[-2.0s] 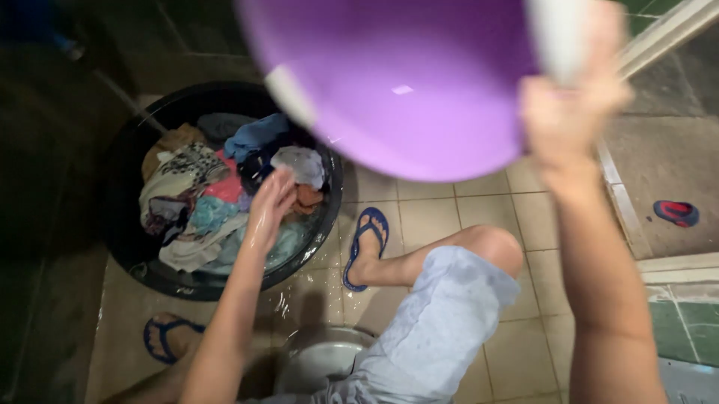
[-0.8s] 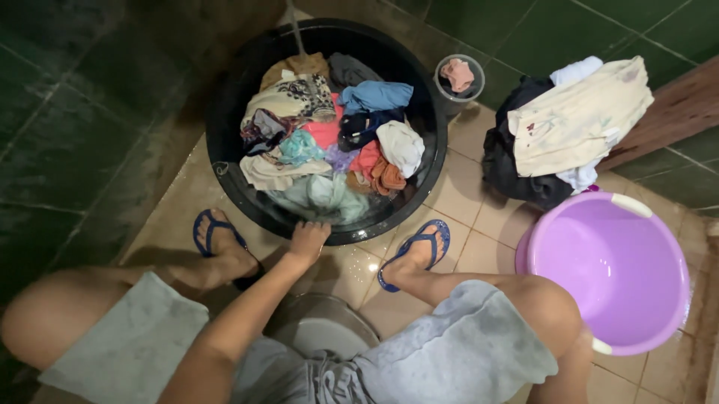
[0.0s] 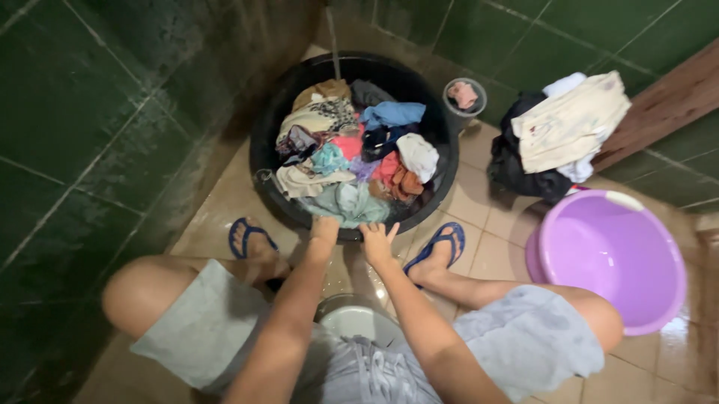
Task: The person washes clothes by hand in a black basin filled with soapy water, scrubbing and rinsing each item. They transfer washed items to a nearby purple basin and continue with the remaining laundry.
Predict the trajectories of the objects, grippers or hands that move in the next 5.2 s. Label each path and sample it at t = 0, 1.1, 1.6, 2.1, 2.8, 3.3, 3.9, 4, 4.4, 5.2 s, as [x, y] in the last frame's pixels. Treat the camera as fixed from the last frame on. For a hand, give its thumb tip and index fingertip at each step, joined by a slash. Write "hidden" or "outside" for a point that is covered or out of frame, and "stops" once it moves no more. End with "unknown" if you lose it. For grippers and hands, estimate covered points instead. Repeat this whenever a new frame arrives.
black laundry basin: [354, 146] [353, 160] [359, 164] stops
white underwear: [418, 155] [418, 155] [418, 155] [418, 155] [418, 155] [400, 208] [383, 224] [385, 207] [377, 61] [335, 69]
left hand: [335, 222]/[335, 225] [354, 256]/[354, 257] [360, 244]/[349, 224] [373, 249]/[373, 224] [355, 251]/[345, 240] [349, 249]/[345, 240] [349, 237]/[347, 236] [345, 219]/[344, 218] [353, 87]/[348, 89] [318, 18]/[336, 28]
right hand: [364, 244]/[361, 225] [387, 265]/[382, 252] [377, 247]/[381, 228] [382, 222]/[391, 189] [378, 249]/[381, 222] [362, 233]/[362, 233] [372, 215]/[382, 203] [378, 187]/[383, 182] [399, 35]/[392, 16] [336, 22]/[333, 16]

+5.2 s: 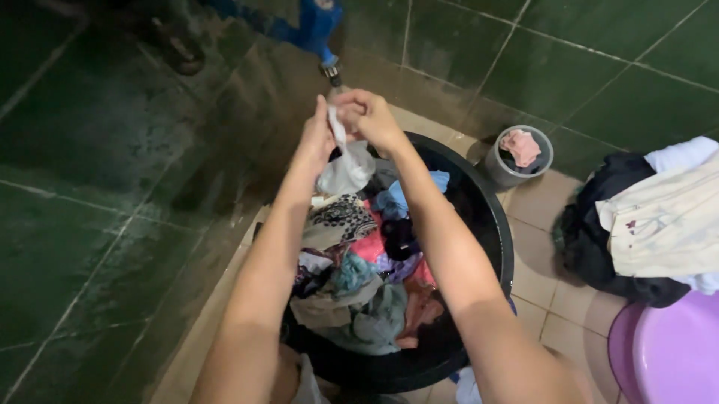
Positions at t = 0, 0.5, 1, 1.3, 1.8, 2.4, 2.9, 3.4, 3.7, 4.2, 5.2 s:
white underwear: [345, 163] [342, 162] [365, 165] [360, 155] [361, 166] [376, 152] [359, 140] [352, 150] [367, 155] [365, 131] [361, 169]
left hand: [321, 102]/[345, 107] [349, 109]/[350, 112] [278, 97]/[290, 114] [323, 130]/[324, 142] [319, 105]/[355, 113] [351, 150]/[357, 158] [282, 95]/[293, 99] [285, 96]/[292, 94] [329, 118]/[339, 113] [386, 170]/[380, 139] [349, 136]/[360, 131]
right hand: [342, 112]/[338, 104] [361, 152]/[362, 146] [382, 120]/[396, 109] [368, 100]/[366, 101] [341, 110]/[342, 120] [412, 45]/[397, 66] [430, 71]/[424, 84] [419, 116]/[421, 108] [359, 128]/[385, 79] [336, 105]/[350, 69] [365, 192]/[375, 183]

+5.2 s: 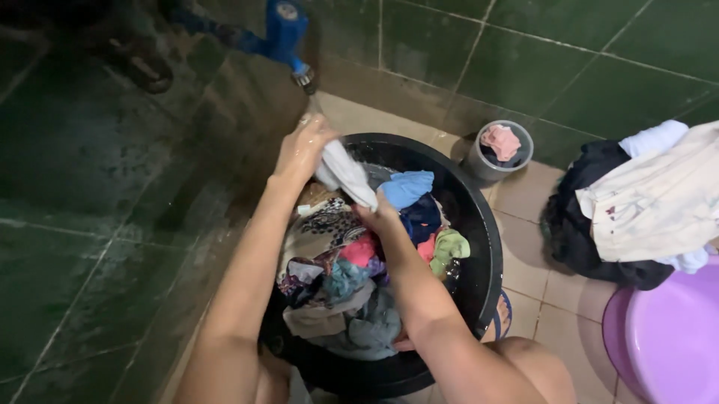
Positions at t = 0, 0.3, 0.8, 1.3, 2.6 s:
white underwear: [344, 173] [336, 167] [342, 147] [367, 163] [355, 143]
left hand: [328, 141]/[338, 135] [328, 155]/[348, 146] [307, 165]/[307, 155] [356, 195]/[363, 159] [359, 136]/[364, 139]
right hand: [352, 196]/[363, 187] [376, 173]/[345, 180] [389, 114]/[370, 110] [375, 119]/[347, 116] [325, 194]/[332, 186]

